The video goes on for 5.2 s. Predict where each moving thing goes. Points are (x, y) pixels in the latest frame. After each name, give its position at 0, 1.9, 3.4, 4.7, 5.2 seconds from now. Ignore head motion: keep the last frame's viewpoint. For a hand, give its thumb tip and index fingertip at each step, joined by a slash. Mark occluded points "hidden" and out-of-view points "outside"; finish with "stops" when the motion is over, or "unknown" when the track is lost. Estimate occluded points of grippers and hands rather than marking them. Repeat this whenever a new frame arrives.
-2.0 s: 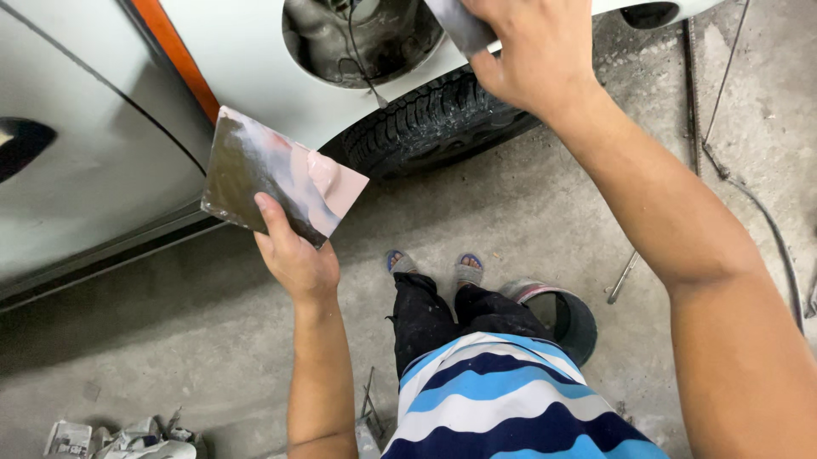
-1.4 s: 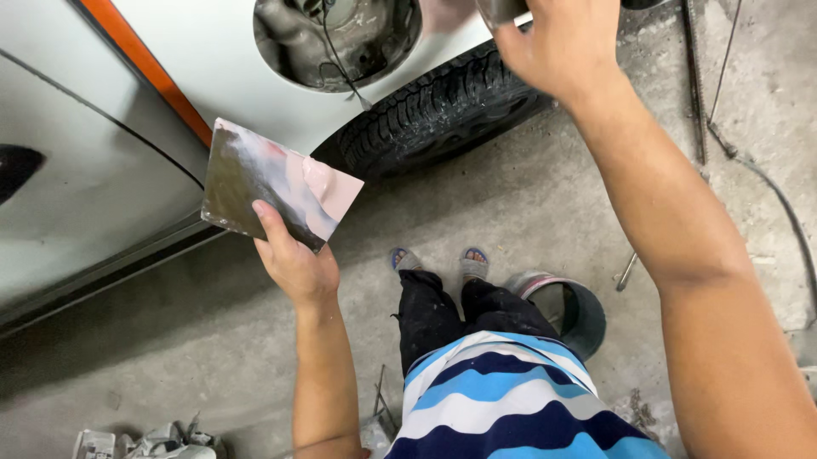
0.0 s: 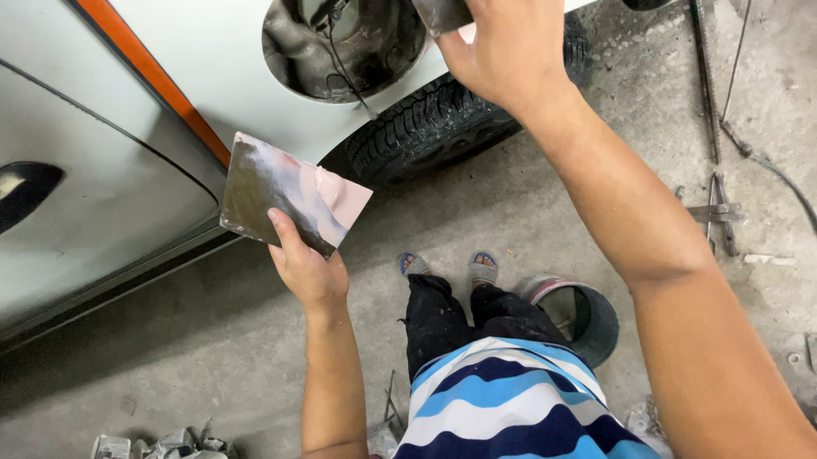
large metal plate with pink filler: (290, 195) (274, 160) (278, 171) (296, 163) (307, 159)
small metal filler spreader: hidden (450, 17) (435, 3) hidden (528, 42)
left hand: (272, 214)/(279, 182) (258, 185)/(256, 153) (262, 196)/(262, 165) (281, 184)/(280, 158) (293, 177)/(290, 150)

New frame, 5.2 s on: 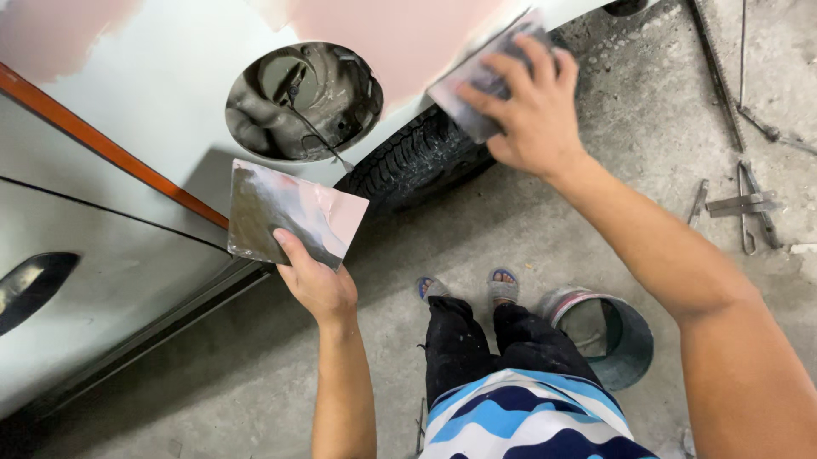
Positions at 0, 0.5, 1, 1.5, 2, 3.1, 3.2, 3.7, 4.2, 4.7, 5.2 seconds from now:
large metal plate with pink filler: (292, 214) (291, 217) (291, 218) (294, 217) (295, 213) (300, 210) (301, 209) (305, 214) (302, 215) (376, 213) (434, 223)
small metal filler spreader: (492, 77) (469, 11) (459, 86) (474, 70) (490, 53) (465, 10) (473, 49) (507, 33) (519, 26) (487, 182) (545, 230)
left hand: (278, 234)/(277, 206) (276, 236)/(277, 206) (275, 236)/(276, 208) (277, 237)/(278, 210) (278, 229)/(277, 203) (283, 228)/(282, 202) (285, 225)/(286, 200) (289, 232)/(290, 204) (288, 230)/(288, 204) (351, 221)/(362, 202) (406, 222)/(432, 205)
right hand: (501, 126)/(462, 89) (450, 37)/(459, 5) (466, 136)/(421, 106) unknown

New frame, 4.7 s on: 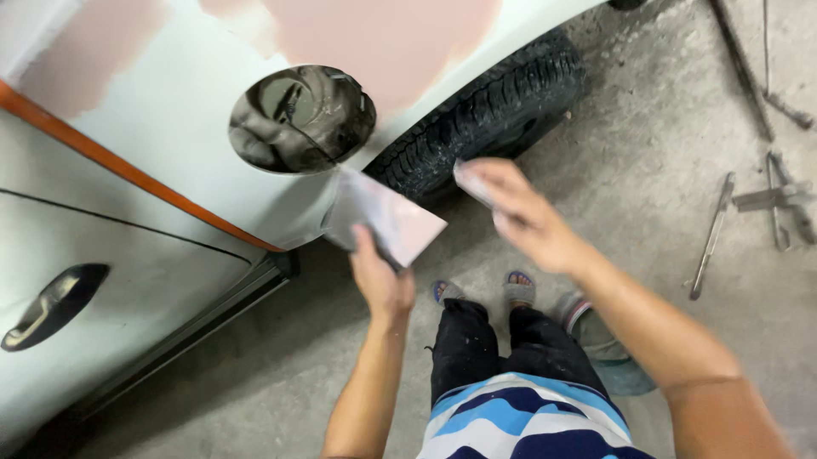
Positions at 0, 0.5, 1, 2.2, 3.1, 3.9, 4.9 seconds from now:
large metal plate with pink filler: (380, 219) (432, 228) (259, 252) (294, 226) (480, 245) outside outside
small metal filler spreader: (479, 186) (541, 231) (529, 44) (408, 222) (478, 340) outside outside
left hand: (355, 228)/(367, 209) (404, 227)/(430, 210) (227, 260)/(249, 219) (263, 229)/(282, 205) (476, 233)/(508, 251) outside outside
right hand: (490, 224)/(464, 182) (577, 263)/(514, 231) (526, 74)/(526, 15) (419, 249)/(402, 205) (460, 362)/(438, 344) outside outside

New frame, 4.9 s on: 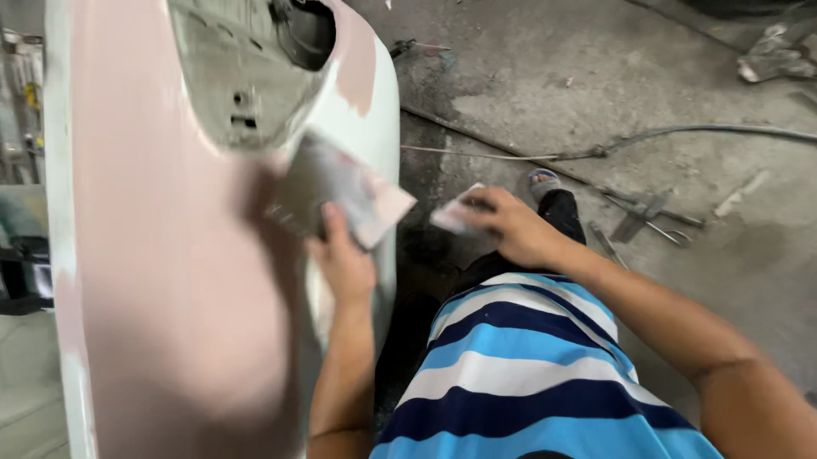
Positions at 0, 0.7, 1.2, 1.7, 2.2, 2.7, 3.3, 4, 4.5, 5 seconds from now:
large metal plate with pink filler: (337, 194) (305, 206) (319, 217) (318, 188) (357, 86) (300, 139) (306, 139) (302, 154) (301, 168) (305, 217)
small metal filler spreader: (465, 213) (385, 52) (374, 25) (389, 122) (426, 105) (373, 22) (346, 7) (358, 15) (343, 7) (384, 66)
left hand: (328, 208)/(326, 194) (295, 205)/(285, 194) (306, 218)/(296, 210) (319, 195)/(311, 188) (358, 94)/(346, 91) (298, 133)/(277, 135) (330, 155)/(307, 133) (332, 167)/(322, 147) (324, 174)/(320, 155) (319, 215)/(329, 216)
right hand: (492, 230)/(451, 207) (398, 68)/(377, 44) (386, 37)/(362, 21) (406, 144)/(377, 110) (458, 132)/(414, 102) (390, 32)/(354, 13) (366, 15)/(330, 5) (376, 21)/(339, 12) (361, 16)/(329, 8) (400, 96)/(371, 55)

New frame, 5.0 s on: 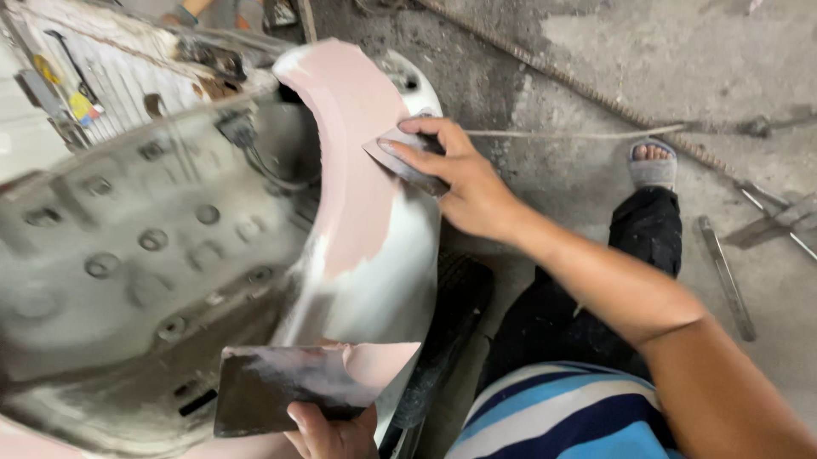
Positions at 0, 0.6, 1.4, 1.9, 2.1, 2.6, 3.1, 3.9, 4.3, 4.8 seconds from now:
large metal plate with pink filler: (306, 385) (314, 416) (334, 393) (335, 381) (330, 382) (322, 406) (324, 401) (320, 386) (308, 393) (314, 379)
small metal filler spreader: (407, 158) (428, 186) (350, 51) (409, 184) (404, 229) (429, 162) (342, 43) (402, 238) (417, 257) (388, 65)
left hand: (320, 393)/(338, 359) (317, 420)/(303, 387) (370, 375)/(321, 430) (338, 396)/(294, 380) (325, 408)/(312, 361) (351, 418)/(297, 413) (359, 385)/(303, 435) (307, 417)/(296, 362) (296, 419)/(285, 368) (309, 409)/(294, 373)
right hand: (431, 192)/(384, 157) (449, 212)/(410, 186) (380, 66)/(327, 67) (423, 217)/(380, 187) (423, 263)/(382, 235) (458, 199)/(413, 169) (375, 51)/(327, 51) (413, 269)/(378, 239) (440, 278)/(399, 258) (402, 86)/(358, 71)

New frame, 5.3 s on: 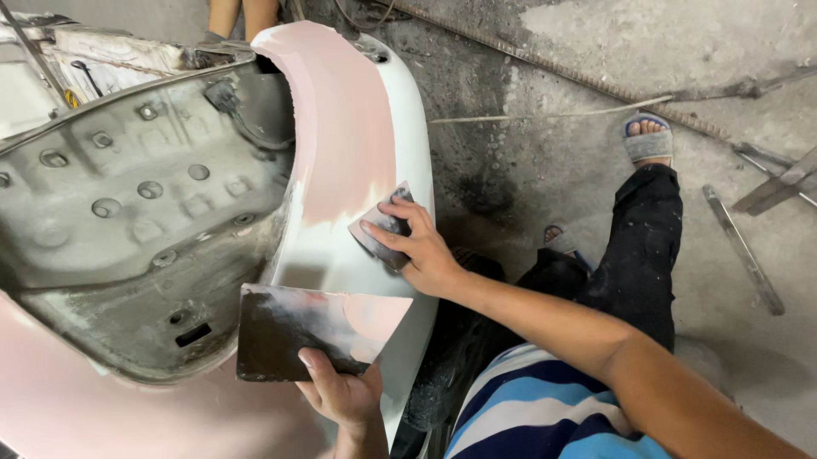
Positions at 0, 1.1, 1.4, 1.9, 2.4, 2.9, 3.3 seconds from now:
large metal plate with pink filler: (317, 331) (314, 328) (319, 318) (310, 322) (356, 268) (244, 372) (246, 366)
small metal filler spreader: (386, 228) (341, 52) (380, 126) (394, 225) (431, 256) (417, 124) (388, 70)
left hand: (320, 355)/(281, 338) (302, 351)/(295, 321) (304, 339)/(298, 304) (303, 341)/(292, 300) (353, 285)/(348, 268) (245, 403)/(228, 365) (244, 397)/(233, 356)
right hand: (406, 255)/(363, 230) (368, 63)/(311, 55) (410, 156)/(353, 129) (422, 252)/(375, 229) (457, 283)/(404, 287) (425, 142)/(401, 111) (409, 95)/(379, 68)

